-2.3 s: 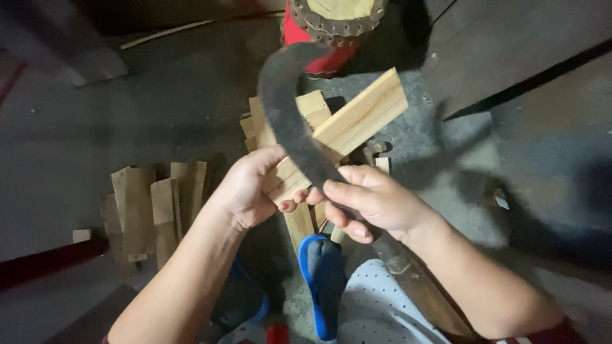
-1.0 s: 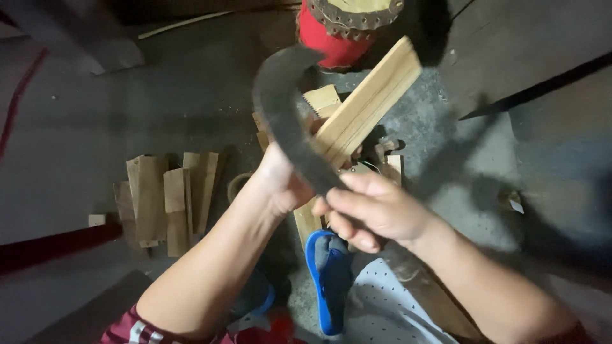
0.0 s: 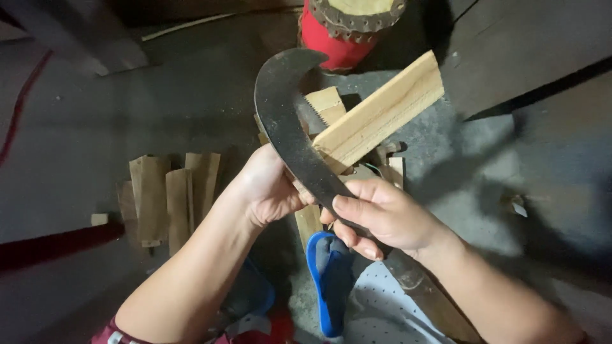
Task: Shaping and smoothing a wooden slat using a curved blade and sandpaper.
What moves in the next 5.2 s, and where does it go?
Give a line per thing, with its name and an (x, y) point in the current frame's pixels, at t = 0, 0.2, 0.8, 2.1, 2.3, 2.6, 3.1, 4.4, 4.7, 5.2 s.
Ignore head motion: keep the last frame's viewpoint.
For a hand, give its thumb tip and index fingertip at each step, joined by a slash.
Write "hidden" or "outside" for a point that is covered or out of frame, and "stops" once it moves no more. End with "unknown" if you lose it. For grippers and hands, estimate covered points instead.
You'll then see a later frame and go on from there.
pale wooden slat: (363, 126) (362, 134) (325, 145) (342, 142) (345, 149) (325, 165) (322, 156) (335, 144) (330, 155) (314, 169)
curved blade with wooden handle: (327, 187) (324, 190) (382, 155) (334, 186) (349, 184) (393, 165) (429, 160) (335, 188) (361, 176) (375, 168)
left hand: (301, 116)/(329, 137) (300, 127)/(323, 152) (282, 147)/(308, 160) (294, 148)/(315, 167) (297, 156)/(319, 168) (284, 168)/(307, 173) (262, 169)/(294, 174) (292, 149)/(304, 172) (289, 161)/(301, 173) (271, 173)/(285, 189)
right hand: (337, 199)/(327, 217) (333, 203)/(325, 220) (392, 162)/(376, 174) (342, 194)/(335, 212) (351, 186)/(348, 209) (400, 163)/(383, 180) (436, 157)/(417, 171) (347, 194)/(340, 213) (370, 183)/(360, 199) (384, 170)/(372, 188)

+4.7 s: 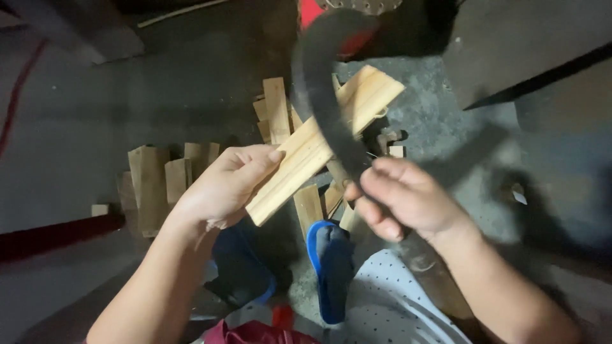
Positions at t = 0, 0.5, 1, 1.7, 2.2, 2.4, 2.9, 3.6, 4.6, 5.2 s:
pale wooden slat: (323, 143) (307, 158) (304, 95) (341, 83) (328, 118) (316, 136) (290, 131) (356, 134) (345, 127) (302, 171)
curved blade with wooden handle: (356, 164) (371, 156) (397, 151) (310, 199) (335, 176) (348, 168) (426, 143) (391, 162) (318, 187) (386, 157)
left hand: (279, 151)/(293, 162) (261, 163)/(277, 180) (281, 110)/(290, 126) (294, 104)/(304, 107) (266, 142)/(290, 135) (265, 150)/(285, 145) (247, 157)/(267, 151) (268, 147)/(261, 152) (296, 203)/(301, 183) (269, 221)/(282, 196)
right hand: (366, 172)/(355, 189) (380, 158)/(367, 176) (405, 155)/(384, 174) (321, 206)/(314, 232) (351, 185)/(338, 207) (362, 176)/(349, 200) (433, 138)/(415, 152) (400, 158)/(385, 155) (335, 191)/(336, 217) (391, 160)/(386, 180)

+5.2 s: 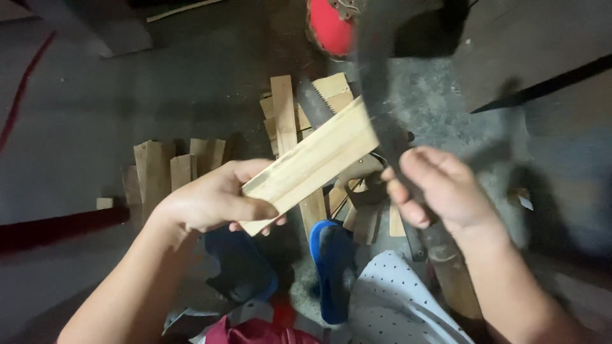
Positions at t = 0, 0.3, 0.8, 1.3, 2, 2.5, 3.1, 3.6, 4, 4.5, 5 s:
pale wooden slat: (311, 164) (322, 155) (311, 118) (308, 103) (331, 128) (376, 128) (275, 129) (267, 140) (325, 120) (357, 142) (343, 133)
curved blade with wooden handle: (396, 153) (360, 162) (393, 157) (397, 157) (392, 161) (411, 158) (409, 154) (407, 154) (395, 155) (391, 155) (381, 148)
left hand: (277, 213)/(291, 188) (278, 209)/(293, 185) (244, 124)/(302, 142) (254, 130)/(302, 128) (310, 183)/(303, 135) (276, 152)/(271, 109) (253, 156)/(259, 153) (250, 159)/(259, 164) (290, 163)/(295, 153) (290, 165)/(323, 156) (257, 127)/(303, 141)
right hand: (400, 156)/(395, 176) (373, 166)/(364, 184) (402, 159)/(383, 163) (407, 158)/(389, 164) (396, 168)/(377, 157) (414, 159)/(396, 138) (413, 161)/(395, 147) (412, 161)/(393, 149) (401, 163)/(382, 144) (395, 167)/(378, 138) (393, 156)/(377, 145)

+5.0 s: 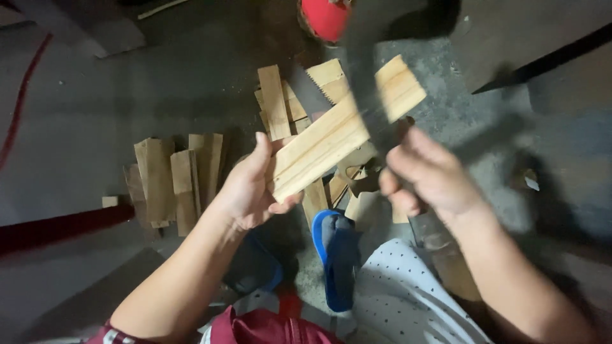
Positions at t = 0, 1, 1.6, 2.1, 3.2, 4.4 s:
pale wooden slat: (344, 130) (345, 143) (303, 104) (232, 93) (278, 126) (288, 90)
curved blade with wooden handle: (384, 143) (394, 145) (459, 134) (420, 150) (395, 150) (388, 145)
maroon sandpaper sheet: (327, 144) (327, 144) (327, 144) (327, 144) (327, 144) (317, 130)
left hand: (256, 130)/(304, 140) (264, 137)/(307, 149) (240, 148)/(275, 131) (241, 172)/(247, 116) (272, 169)/(285, 153) (302, 154)/(304, 118)
right hand: (396, 151)/(380, 140) (409, 156)/(403, 125) (464, 136)/(444, 113) (417, 139)/(414, 148) (371, 137)/(374, 133) (320, 164)/(312, 125)

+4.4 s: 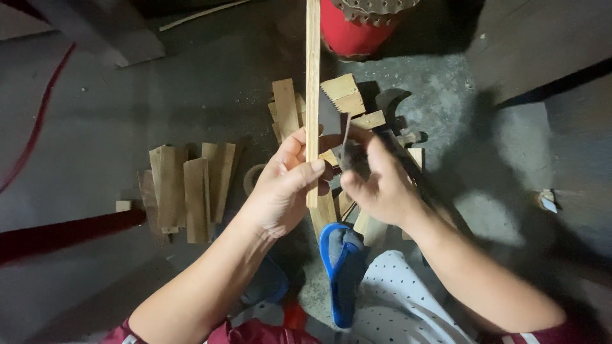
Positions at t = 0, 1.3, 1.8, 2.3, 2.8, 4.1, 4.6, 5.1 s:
pale wooden slat: (313, 100) (336, 117) (333, 124) (344, 115) (351, 127) (356, 118) (351, 141) (347, 131)
maroon sandpaper sheet: (346, 141) (332, 104) (354, 126) (346, 96) (352, 113) (321, 167) (393, 84) (350, 122)
left hand: (324, 163)/(325, 128) (320, 139)/(325, 154) (316, 133)/(326, 153) (325, 134)/(328, 153) (331, 146)/(335, 164) (329, 146)/(341, 152) (331, 157)/(340, 163) (327, 155)/(332, 168)
right hand: (341, 174)/(333, 135) (329, 153)/(327, 119) (364, 125)/(355, 112) (351, 140)/(341, 109) (348, 143)/(340, 125) (316, 180)/(305, 165) (388, 107)/(384, 85) (333, 161)/(329, 138)

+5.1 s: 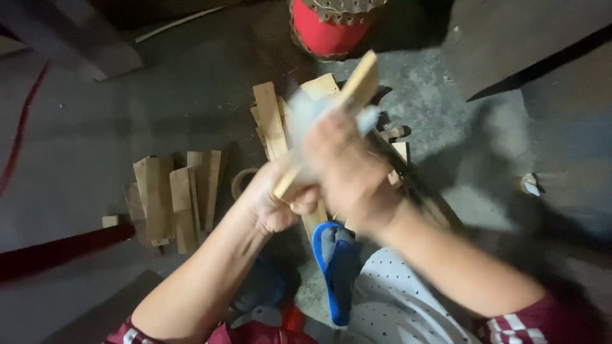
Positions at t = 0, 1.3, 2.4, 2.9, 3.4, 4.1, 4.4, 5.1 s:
pale wooden slat: (325, 129) (323, 149) (317, 149) (323, 130) (322, 150) (319, 147) (332, 146) (324, 149)
maroon sandpaper sheet: (320, 119) (359, 86) (353, 96) (307, 144) (360, 83) (342, 109) (374, 83) (408, 81)
left hand: (307, 154)/(313, 167) (304, 161)/(328, 162) (303, 158)/(324, 164) (300, 158)/(304, 173) (307, 165)/(317, 174) (305, 155)/(313, 164) (313, 155)/(319, 172) (308, 162)/(314, 175)
right hand: (311, 159)/(304, 137) (360, 108)/(351, 85) (352, 125)/(344, 96) (309, 163)/(300, 147) (353, 117)/(346, 92) (335, 136)/(325, 118) (361, 118)/(351, 95) (410, 93)/(409, 123)

